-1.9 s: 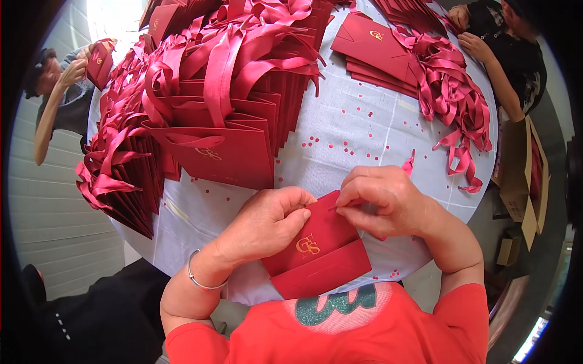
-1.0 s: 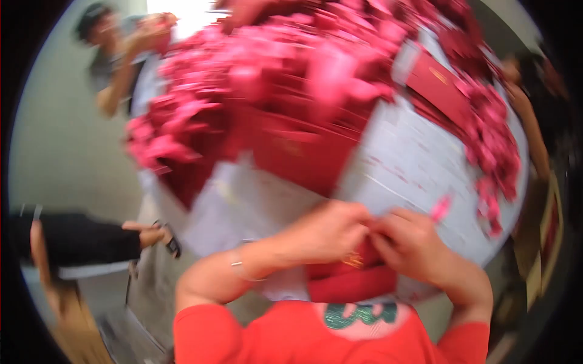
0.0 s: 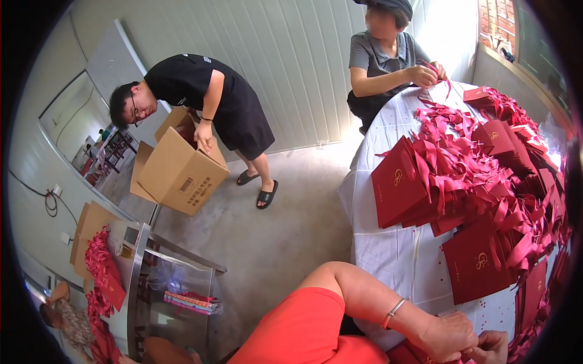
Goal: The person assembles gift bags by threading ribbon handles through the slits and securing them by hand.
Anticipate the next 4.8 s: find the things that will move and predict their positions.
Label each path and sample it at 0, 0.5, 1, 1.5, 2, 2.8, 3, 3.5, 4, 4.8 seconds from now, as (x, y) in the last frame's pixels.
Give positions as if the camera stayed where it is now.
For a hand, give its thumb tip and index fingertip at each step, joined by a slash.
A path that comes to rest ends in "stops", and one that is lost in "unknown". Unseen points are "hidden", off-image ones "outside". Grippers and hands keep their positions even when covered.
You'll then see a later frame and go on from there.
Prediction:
red paper gift bag with gold logo: (419, 355) (417, 355) outside outside (414, 357) (413, 356) (408, 353) (408, 354) (420, 358) (426, 356)
pink satin ribbon: hidden hidden hidden outside outside outside outside outside (465, 362) (468, 334)
left hand: (455, 359)/(460, 353) outside/(458, 359) outside outside/(446, 358) (440, 346)/(444, 339) (442, 344)/(444, 337) (440, 336)/(444, 331) (440, 336)/(444, 331) (444, 333)/(450, 338) (442, 327)/(446, 329)
right hand: (470, 346)/(469, 350) (466, 356)/(466, 357) outside/(450, 363) (464, 333)/(460, 334) (474, 352)/(481, 344) outside outside outside outside (449, 350)/(454, 347)

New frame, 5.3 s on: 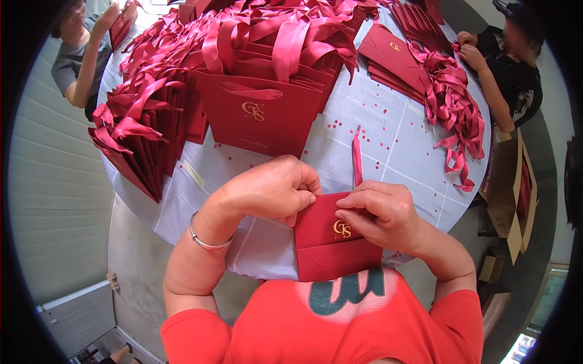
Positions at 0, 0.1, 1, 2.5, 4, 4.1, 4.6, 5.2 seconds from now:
red paper gift bag with gold logo: (335, 237) (335, 238) (335, 240) (355, 236) (325, 234) stops
pink satin ribbon: (357, 168) (357, 168) (358, 170) (362, 244) (346, 213) stops
left hand: (309, 200)/(313, 204) (310, 200)/(315, 205) (311, 198)/(318, 198) (329, 224)/(342, 209) (331, 177)/(336, 175) (332, 177)/(336, 175) (317, 205)/(323, 173) unknown
right hand: (342, 212)/(345, 204) (336, 213)/(340, 207) (328, 210)/(338, 214) (341, 209)/(317, 195) (376, 221)/(373, 224) (374, 228)/(372, 229) (383, 167)/(383, 159) (403, 196)/(392, 189)

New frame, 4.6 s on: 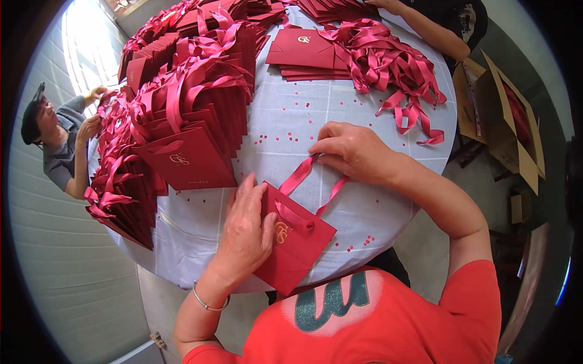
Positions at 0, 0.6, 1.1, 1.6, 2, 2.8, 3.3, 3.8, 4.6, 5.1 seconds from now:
red paper gift bag with gold logo: (285, 239) (285, 240) (285, 240) (282, 235) (279, 235) (282, 235) (279, 237) (274, 230) (285, 243) (285, 243)
pink satin ribbon: (296, 214) (295, 216) (295, 215) (295, 212) (296, 211) (298, 206) (298, 206) (292, 205) (310, 182) (309, 177)
pink satin ribbon: hidden hidden hidden hidden hidden hidden hidden hidden (395, 93) (372, 126)
right hand: (323, 158)/(319, 151) (354, 177)/(337, 175) (343, 170)/(335, 164) (341, 163)/(337, 161) (341, 160)/(337, 156) (356, 150)/(342, 137) (345, 152)/(334, 139) (397, 138)/(396, 128) (382, 112)/(380, 106) (340, 192)/(338, 185)

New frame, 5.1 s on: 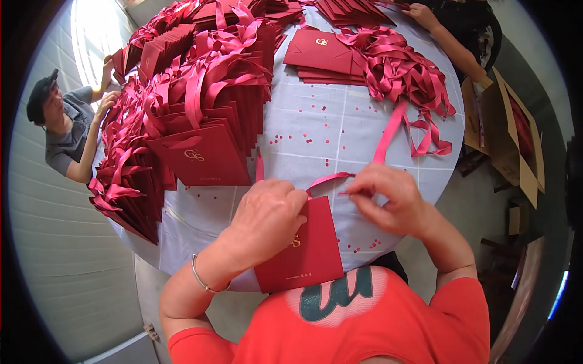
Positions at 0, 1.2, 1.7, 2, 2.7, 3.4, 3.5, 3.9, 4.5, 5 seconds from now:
pink satin ribbon: (323, 180) (319, 170) (258, 173) (258, 173) (282, 174) (280, 175) (280, 174) (277, 173) stops
pink satin ribbon: (390, 136) (388, 156) (384, 153) (364, 205) (370, 196) (367, 196) (368, 196) (362, 201) (345, 199) (327, 201)
left hand: (295, 214)/(298, 201) (293, 196)/(298, 190) (298, 200)/(297, 193) (303, 208)/(300, 197) (305, 210)/(304, 207) (310, 219)/(309, 213) (308, 216)/(307, 212) (304, 213)/(306, 211) (309, 209)/(309, 199) (306, 206)/(309, 196)
right hand: (354, 197)/(354, 190) (319, 210)/(320, 207) (311, 202)/(312, 194) (316, 185)/(317, 184) (309, 195)/(319, 193) (309, 209)/(319, 209) (309, 208)/(318, 208) (303, 187)/(308, 190) (280, 144)/(281, 143) (326, 186)/(322, 169)

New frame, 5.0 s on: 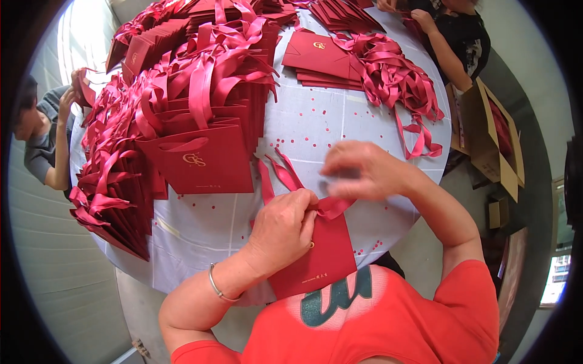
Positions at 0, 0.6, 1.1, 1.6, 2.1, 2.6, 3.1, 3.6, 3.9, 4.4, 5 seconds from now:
pink satin ribbon: (276, 179) (275, 178) (276, 171) (279, 179) (288, 179) stops
pink satin ribbon: (332, 207) (356, 213) (368, 185) (304, 184) (310, 183) (303, 181) stops
left hand: (311, 212)/(314, 201) (311, 213)/(315, 207) (308, 204)/(309, 198) (304, 211)/(310, 198) (284, 210)/(292, 206) (280, 216)/(287, 218) (281, 217)/(287, 219) (285, 218)/(290, 221) (288, 218)/(292, 221) (288, 222)/(291, 228) (289, 217)/(295, 223)
right hand: (330, 192)/(325, 174) (393, 238)/(376, 228) (401, 196)/(385, 185) (322, 218)/(318, 210) (334, 205)/(327, 198) (321, 212)/(307, 202) (309, 223)/(308, 220) (311, 231)/(306, 225) (315, 224)/(315, 219) (315, 222)/(313, 216) (307, 229)/(304, 223)

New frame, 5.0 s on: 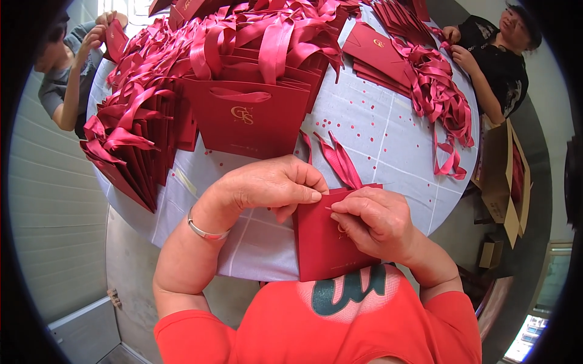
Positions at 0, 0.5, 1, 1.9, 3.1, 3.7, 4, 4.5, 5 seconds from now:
red paper gift bag with gold logo: (338, 235) (338, 234) (338, 237) (347, 233) (344, 230) (348, 231) (348, 234) (359, 221) (237, 137)
pink satin ribbon: (330, 162) (332, 161) (329, 155) (306, 164) (341, 163) (339, 170) (339, 170) (352, 160) (239, 69)
pink satin ribbon: (347, 167) (348, 165) (344, 157) (365, 233) (338, 195) (338, 196) (339, 198) (374, 186) (238, 99)
left hand: (322, 198)/(324, 205) (325, 195)/(324, 203) (316, 198)/(323, 201) (323, 220)/(330, 212) (316, 204)/(315, 185) (321, 205)/(322, 188) (323, 208)/(325, 190) (329, 178)/(331, 171) (123, 99)/(125, 76)
right hand: (338, 214)/(340, 208) (338, 209)/(341, 206) (327, 206)/(336, 197) (321, 204)/(303, 192) (367, 156)/(365, 159) (322, 134)/(334, 138) (326, 135)/(339, 141) (389, 196)/(390, 183) (260, 114)/(272, 80)

